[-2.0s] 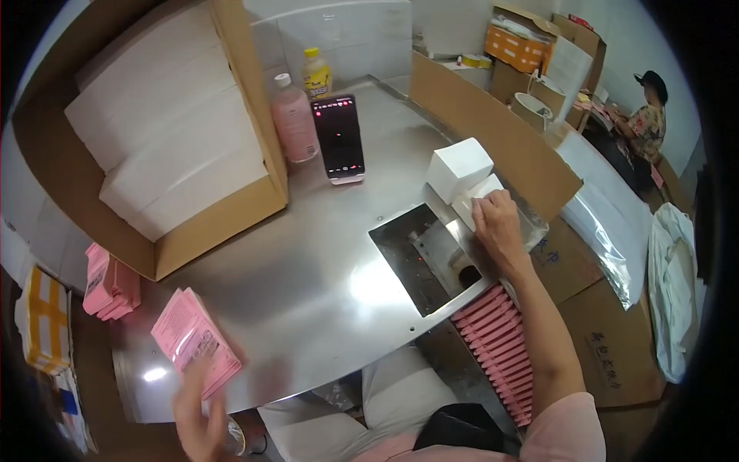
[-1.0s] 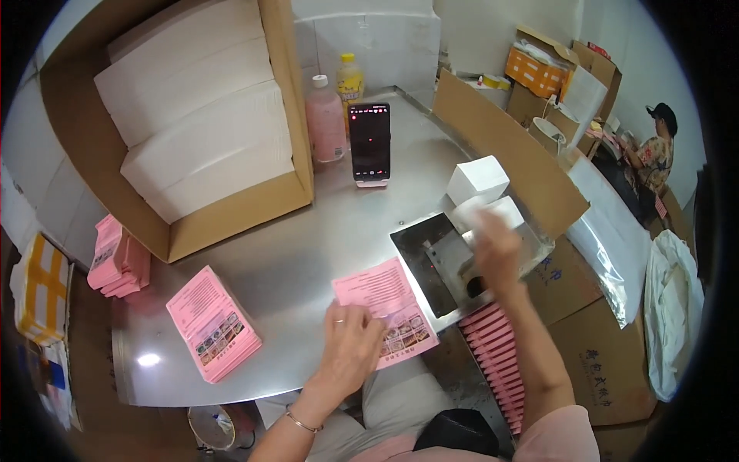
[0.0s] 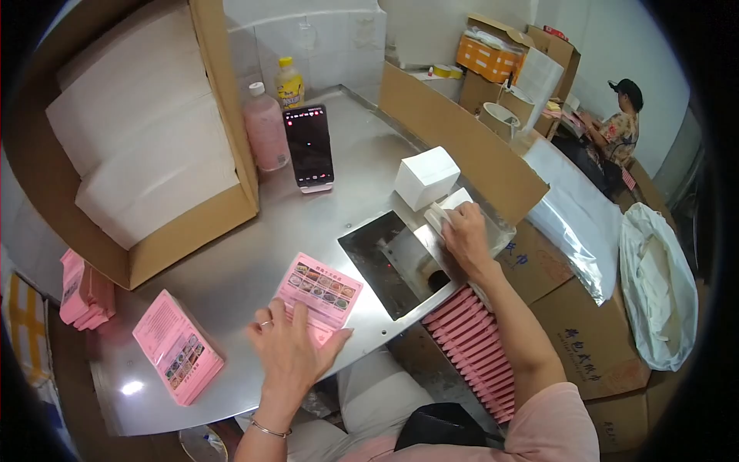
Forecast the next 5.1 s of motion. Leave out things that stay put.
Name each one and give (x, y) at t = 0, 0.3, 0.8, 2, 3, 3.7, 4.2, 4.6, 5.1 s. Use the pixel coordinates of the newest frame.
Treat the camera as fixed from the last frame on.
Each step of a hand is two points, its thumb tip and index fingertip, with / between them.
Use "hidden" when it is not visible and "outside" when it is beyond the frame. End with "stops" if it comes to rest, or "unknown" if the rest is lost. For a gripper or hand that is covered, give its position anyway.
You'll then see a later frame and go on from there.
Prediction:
short stack of white tissues: (448, 213) (448, 213) (448, 213) (448, 213) (455, 138) hidden hidden hidden hidden
pink printed tissue sleeve: (314, 303) (352, 322) (380, 269) hidden hidden hidden hidden hidden hidden
pink printed tissue sleeve: (176, 344) (176, 344) (176, 344) (344, 303) (330, 310) (323, 308) (350, 315) (371, 280) (399, 267)
white folded tissue: (442, 214) (350, 309) hidden hidden hidden hidden hidden hidden hidden
white folded tissue: hidden hidden hidden hidden hidden (425, 163) (347, 319) hidden hidden
left hand: (342, 334)/(302, 310) (348, 352)/(334, 316) (308, 371)/(313, 351) (349, 356)/(325, 313) (349, 334)/(322, 312) (348, 332)/(318, 311) (350, 358)/(335, 316) (335, 358)/(326, 317) (173, 374)/(159, 352)
right hand: (447, 223)/(445, 215) (378, 328)/(360, 315) (388, 278)/(393, 277) (354, 353)/(337, 339) (444, 170)/(445, 160) (414, 179)/(420, 175) (377, 323)/(362, 305) (369, 280)/(365, 270) (389, 219)/(378, 200)

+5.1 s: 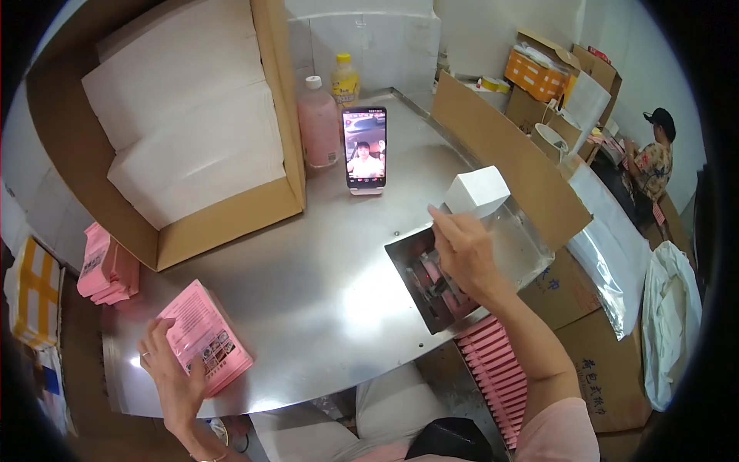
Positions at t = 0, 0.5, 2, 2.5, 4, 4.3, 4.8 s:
pink printed tissue sleeve: (203, 335) (202, 331) (205, 327) (205, 328) (217, 315) (334, 315) (374, 315)
white folded tissue: hidden hidden hidden hidden hidden (472, 182) (374, 358)
left hand: (193, 363)/(182, 340) (207, 350)/(204, 346) (210, 351)/(204, 347) (210, 352)/(205, 347) (230, 346)/(226, 340) (340, 340)/(339, 333) (380, 361)/(359, 320)
right hand: (437, 232)/(430, 211) (407, 197)/(388, 155) (404, 177)/(381, 136) (405, 177)/(380, 136) (469, 203)/(473, 186) (467, 195)/(471, 196) (397, 359)/(381, 348)

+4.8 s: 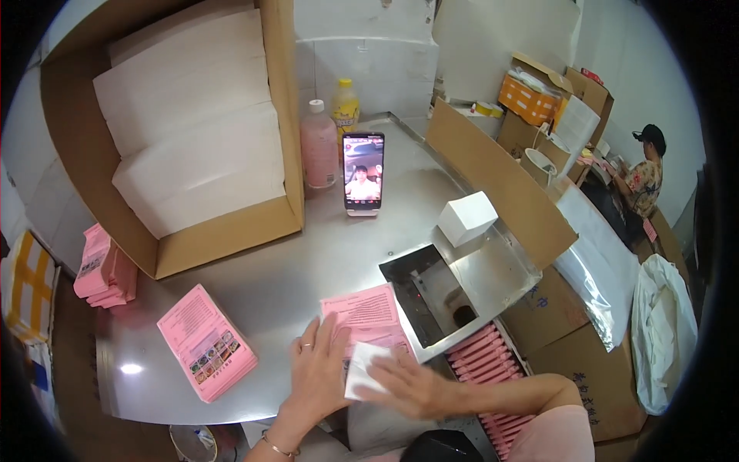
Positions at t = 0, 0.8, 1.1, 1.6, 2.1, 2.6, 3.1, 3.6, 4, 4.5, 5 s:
tall stack of white tissues: (466, 218) (461, 235) (477, 244) stops
pink printed tissue sleeve: (367, 329) (345, 327) (347, 329) (370, 341) (377, 310) (442, 297) hidden hidden hidden hidden hidden
pink printed tissue sleeve: (206, 341) (206, 341) (206, 341) (206, 341) (206, 341) (205, 335) (388, 335) (343, 333) stops
white folded tissue: hidden hidden hidden hidden hidden (479, 234) (459, 248) (348, 317) hidden hidden hidden
left hand: (373, 374)/(353, 333) (371, 354)/(345, 325) (379, 360)/(344, 328) (362, 357)/(357, 335) (356, 369)/(349, 324) (197, 355)/(190, 343) (373, 368)/(376, 347) (360, 366)/(330, 324) (383, 233)/(330, 203) (375, 194)/(327, 180) (375, 185)/(330, 170)
right hand: (389, 371)/(374, 359) (453, 253)/(460, 223) (465, 245)/(471, 234) (474, 258)/(470, 238) (380, 308)/(376, 300) (471, 247)/(478, 243) (451, 280)/(450, 257) (373, 346)/(364, 334) (402, 329)/(395, 313) stops

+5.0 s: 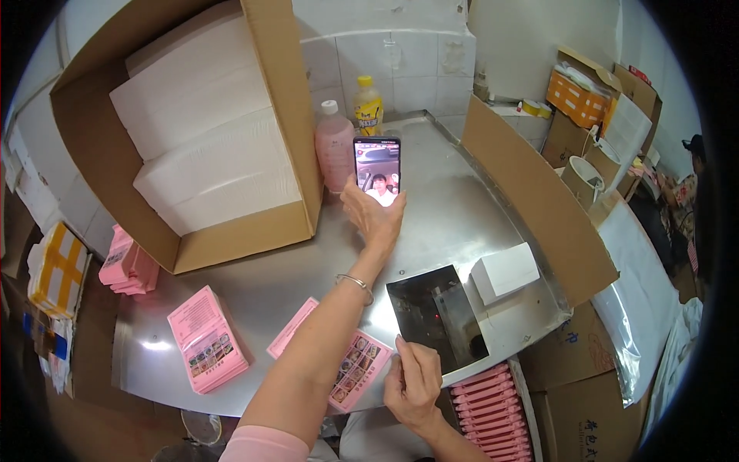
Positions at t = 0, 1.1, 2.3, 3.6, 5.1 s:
pink printed tissue sleeve: (335, 357) (335, 357) (318, 349) (354, 334) hidden
pink printed tissue sleeve: (207, 338) (207, 338) (207, 338) (207, 338) (374, 356)
left hand: (400, 193)/(351, 175) (399, 199)/(344, 175) (344, 379)/(314, 345) (361, 379)/(359, 334) (357, 395)/(350, 351)
right hand: (401, 363)/(400, 340) (401, 362)/(400, 340) (500, 268)/(501, 262) (359, 347)/(352, 326) (381, 396)/(370, 374)

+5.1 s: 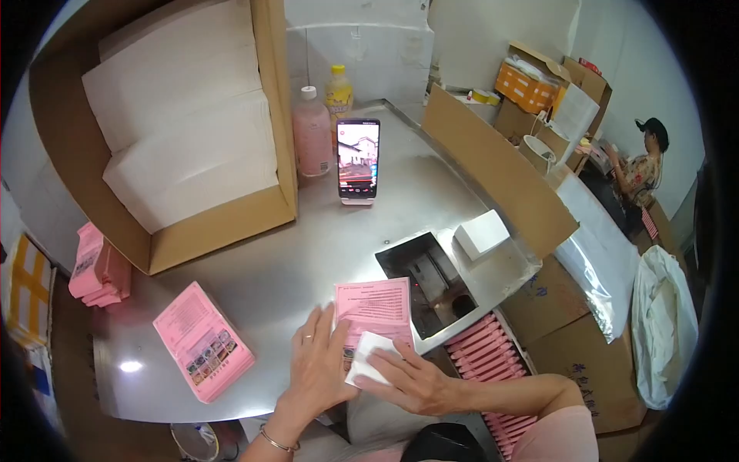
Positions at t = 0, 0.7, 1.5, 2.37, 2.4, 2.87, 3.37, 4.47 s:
tall stack of white tissues: (482, 234) (482, 234) (482, 234) (482, 234) (482, 234) (482, 234) (482, 234) (467, 250)
pink printed tissue sleeve: (374, 323) (342, 320) (397, 296) hidden hidden hidden hidden hidden
pink printed tissue sleeve: (202, 340) (202, 340) (202, 340) (378, 326) (371, 330) (337, 328) (359, 327) (437, 287)
white folded tissue: hidden hidden hidden (418, 261) (387, 296) hidden hidden hidden
left hand: (364, 366)/(351, 323) (361, 341)/(337, 315) (345, 369)/(344, 327) (371, 360)/(368, 336) (369, 365)/(361, 333) (357, 354)/(342, 317) (363, 347)/(345, 323) unknown
right hand: (388, 361)/(375, 341) (471, 239)/(473, 240) (398, 290)/(394, 283) (439, 290)/(433, 269) (415, 327)/(406, 307) (421, 287)/(426, 274) (476, 242)/(476, 232) (447, 274)/(462, 256)

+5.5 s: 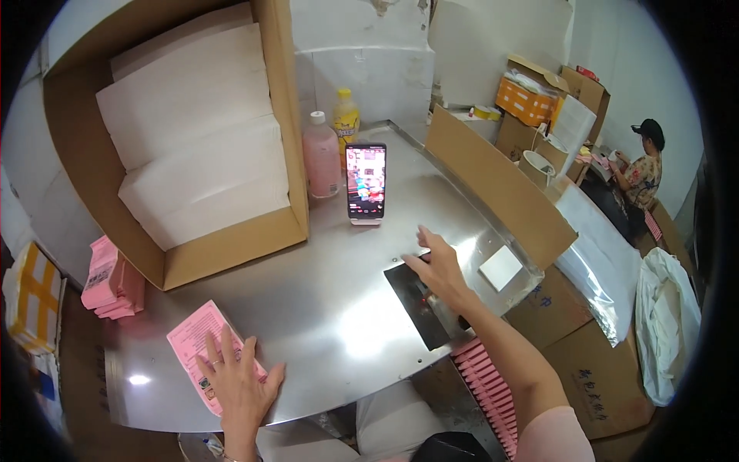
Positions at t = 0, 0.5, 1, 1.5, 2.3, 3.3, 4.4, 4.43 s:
smartphone on a pink stand: (366, 182) (362, 176) (357, 167) stops
long row of white folded tissues: (185, 98) (185, 98) (185, 98) (185, 98) (182, 98) (135, 154) (306, 261) (305, 261)
left hand: (279, 369)/(252, 347) (275, 375)/(250, 356) (265, 385)/(240, 364) (191, 208)/(151, 176) (136, 104)/(106, 94) (83, 217)/(29, 185) (245, 287)/(221, 252) (244, 287)/(222, 252)
right hand: (405, 260)/(421, 228) (361, 217)/(375, 185) (372, 209)/(383, 188) (237, 129)/(268, 94) (209, 77)/(249, 32) (205, 147)/(233, 83) (365, 273)/(374, 239) (365, 273)/(374, 240)

